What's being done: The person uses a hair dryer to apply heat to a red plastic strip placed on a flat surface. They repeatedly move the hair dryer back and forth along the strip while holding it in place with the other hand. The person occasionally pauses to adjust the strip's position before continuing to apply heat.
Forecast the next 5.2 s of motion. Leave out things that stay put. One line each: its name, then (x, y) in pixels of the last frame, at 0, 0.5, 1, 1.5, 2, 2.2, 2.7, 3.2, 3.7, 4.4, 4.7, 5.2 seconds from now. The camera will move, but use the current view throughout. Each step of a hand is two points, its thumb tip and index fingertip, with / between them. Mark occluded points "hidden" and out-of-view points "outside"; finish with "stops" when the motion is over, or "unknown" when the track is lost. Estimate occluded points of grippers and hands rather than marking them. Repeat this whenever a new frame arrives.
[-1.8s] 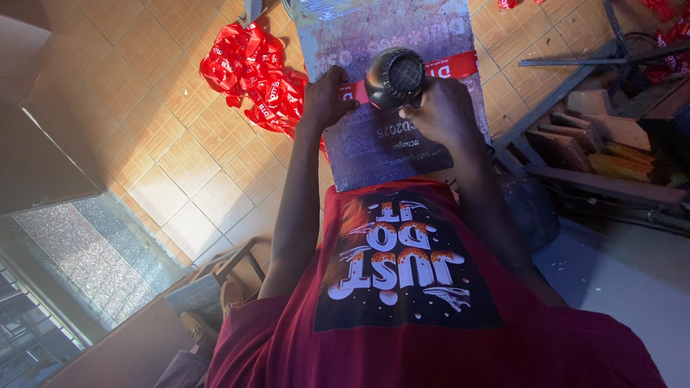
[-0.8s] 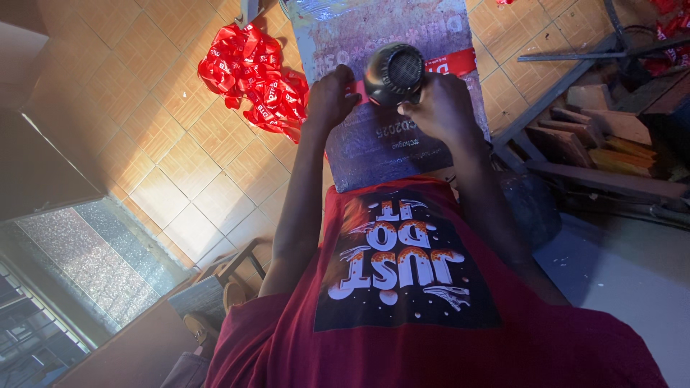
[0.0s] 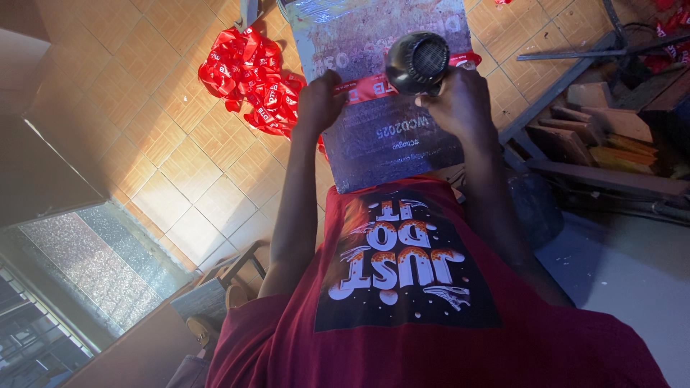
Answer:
black hair dryer: (417, 65) (429, 71) (409, 75) (425, 59) (402, 64) (391, 73) (432, 63) (435, 61) (437, 66) (439, 66) (440, 67) (452, 68)
red strip with white DTB lettering: (377, 86) (387, 83) (370, 86) (384, 83) (367, 87) (356, 90) (388, 82) (383, 82) (383, 89) (386, 90) (400, 114) (412, 105)
left hand: (347, 95)/(337, 86) (354, 91)/(343, 82) (356, 93)/(342, 80) (357, 96)/(342, 82) (359, 104)/(341, 82) (358, 106)/(341, 81) (357, 103)/(339, 82) (323, 87)/(318, 87) (347, 92)/(342, 81) (352, 88)/(355, 89) (386, 93)/(385, 97) (396, 101)/(393, 106)
right hand: (417, 100)/(427, 92) (428, 105)/(441, 99) (410, 109)/(423, 104) (424, 96)/(437, 86) (405, 101)/(416, 93) (396, 106)/(409, 103) (429, 100)/(442, 90) (430, 99)/(443, 89) (429, 103)/(448, 96) (431, 103)/(447, 95) (435, 104)/(451, 98) (442, 106)/(460, 97)

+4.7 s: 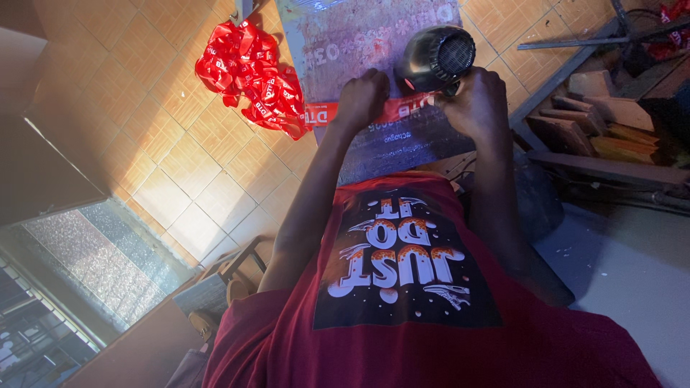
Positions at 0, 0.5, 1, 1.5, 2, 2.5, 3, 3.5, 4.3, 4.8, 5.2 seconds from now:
black hair dryer: (437, 60) (449, 61) (451, 60) (430, 74) (417, 62) (375, 69) (387, 64) (372, 74) (369, 64) (385, 64) (362, 73)
red strip with white DTB lettering: (397, 108) (409, 99) (393, 77) (380, 73) (373, 75) (427, 66) (349, 79) (423, 69) (335, 82) (347, 81) (414, 65)
left hand: (382, 87)/(382, 91) (393, 95)/(390, 100) (363, 63)/(358, 65) (357, 66)/(355, 70) (339, 71)/(339, 74) (330, 80)/(330, 89) (330, 83)/(325, 84) (334, 92)/(324, 80) (334, 92)/(323, 82) (332, 102)/(322, 83) (332, 102)/(323, 82)
right hand: (432, 98)/(447, 92) (438, 100)/(457, 91) (436, 99)/(455, 90) (421, 108)/(432, 98) (412, 99)/(421, 92) (379, 104)/(392, 99) (388, 101)/(403, 87) (376, 106)/(387, 102) (372, 93)/(389, 89) (388, 100)/(402, 91) (369, 105)/(386, 102)

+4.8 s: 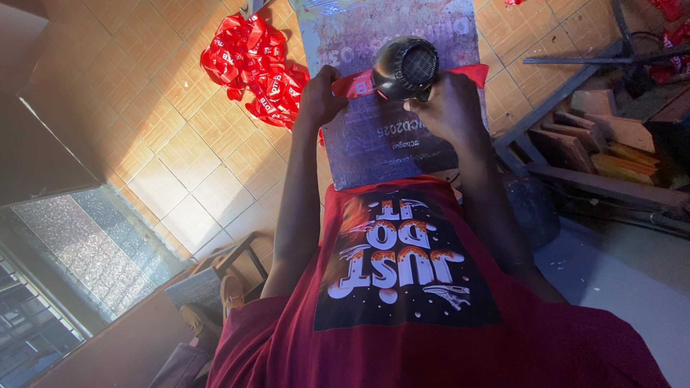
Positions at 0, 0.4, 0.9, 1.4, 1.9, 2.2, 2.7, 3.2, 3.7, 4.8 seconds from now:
black hair dryer: (404, 69) (381, 76) (401, 71) (403, 85) (421, 99) (406, 117) (411, 129) stops
red strip with white DTB lettering: (362, 83) (431, 72) (362, 83) (363, 83) (373, 88) (396, 85) (399, 86) (392, 87) (394, 86) (407, 77)
left hand: (346, 103)/(338, 84) (346, 103)/(338, 82) (346, 102)/(338, 81) (351, 92)/(338, 82) (346, 93)/(337, 84) (343, 89)/(341, 89) (337, 87)/(333, 89) (336, 88)/(331, 91) (321, 76)/(319, 82) (359, 82)/(358, 83)
right hand: (405, 104)/(419, 97) (386, 108)/(403, 107) (402, 108)/(414, 100) (401, 119)/(415, 85) (409, 133)/(413, 117) (397, 150)/(401, 140) (413, 159)/(426, 159) (451, 85)/(451, 84) (448, 70)/(453, 70) (448, 51)/(435, 53)

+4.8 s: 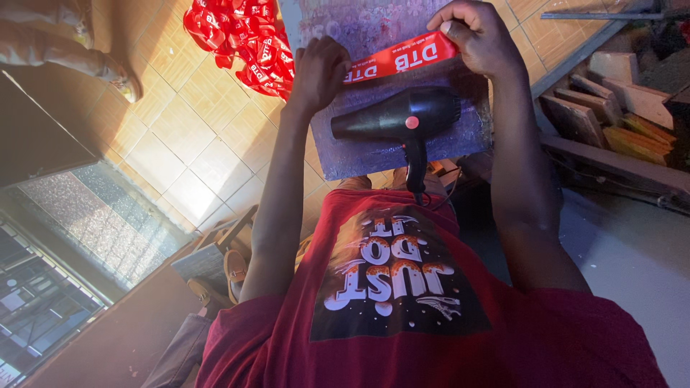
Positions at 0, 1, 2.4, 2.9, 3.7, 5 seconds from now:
red strip with white DTB lettering: (399, 58) (407, 40) (407, 52) (405, 48) (404, 37) (407, 48)
left hand: (345, 64)/(344, 65) (324, 39)/(324, 46) (325, 46)/(326, 52) (325, 44)/(322, 51) (324, 42)/(321, 49) (316, 50)/(310, 64)
right hand: (446, 27)/(431, 29) (462, 56)/(475, 40) (481, 54)/(484, 39) (473, 55)/(492, 50) (486, 43)/(501, 39) (506, 14)/(514, 21)

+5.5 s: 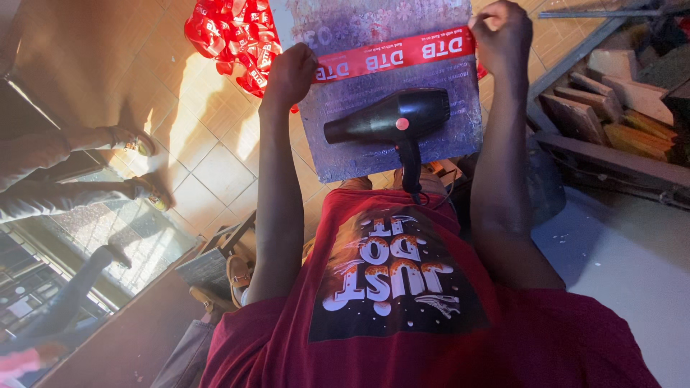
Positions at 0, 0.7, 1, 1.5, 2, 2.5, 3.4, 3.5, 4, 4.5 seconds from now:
black hair dryer: (397, 120) (397, 120) (397, 120) (398, 120) (395, 100) (468, 79) (459, 51) (455, 57) (414, 76) (351, 83)
red strip with white DTB lettering: (395, 54) (392, 57) (393, 58) (395, 58) (380, 64) (374, 66) (362, 70) (361, 73) (340, 78) (419, 53)
left hand: (313, 56)/(309, 69) (308, 65)/(308, 70) (309, 70)/(312, 70) (319, 74)/(312, 67) (310, 77)/(305, 75) (310, 80)/(307, 73) (320, 84)/(308, 69) (318, 84)/(308, 69) (320, 78)/(312, 71) (324, 76)/(315, 72)
right hand: (474, 16)/(475, 21) (492, 18)/(484, 14) (477, 65)/(479, 89) (398, 153)/(416, 148) (398, 138)/(412, 139) (461, 111)/(440, 111) (428, 91)/(438, 91) (423, 96)/(436, 95) (401, 108)/(415, 86) (361, 109)/(379, 117)

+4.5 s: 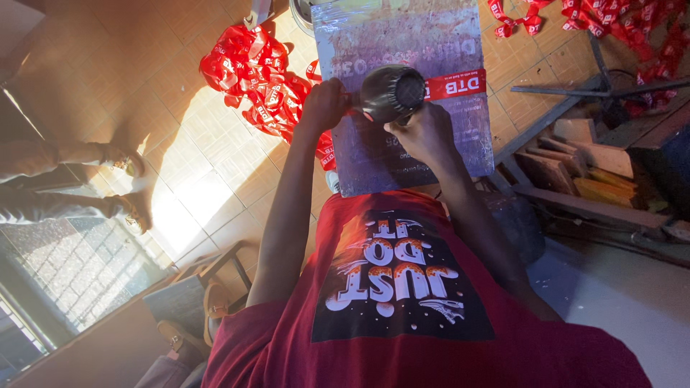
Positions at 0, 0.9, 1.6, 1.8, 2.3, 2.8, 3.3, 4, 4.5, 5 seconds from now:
black hair dryer: (391, 94) (392, 86) (380, 97) (409, 99) (387, 81) (410, 89) (378, 95) (406, 82) (440, 80) (409, 86)
red strip with white DTB lettering: (434, 88) (434, 86) (421, 90) (370, 100) (428, 86) (370, 99) (418, 89) (365, 102) (392, 96) (367, 100)
left hand: (350, 99)/(342, 96) (349, 105)/(342, 96) (345, 109)/(342, 97) (344, 110)/(343, 97) (346, 109)/(342, 97) (345, 113)/(343, 96) (343, 112)/(343, 96) (329, 113)/(326, 99) (361, 100)/(354, 93) (337, 105)/(331, 99)
right hand: (392, 121)/(407, 130) (396, 114)/(412, 118) (391, 124)/(404, 128) (413, 125)/(428, 129) (394, 108)/(406, 115) (415, 114)/(431, 119) (389, 116)/(405, 123) (410, 110)/(425, 114) (437, 108)/(455, 110) (417, 111)/(436, 112)

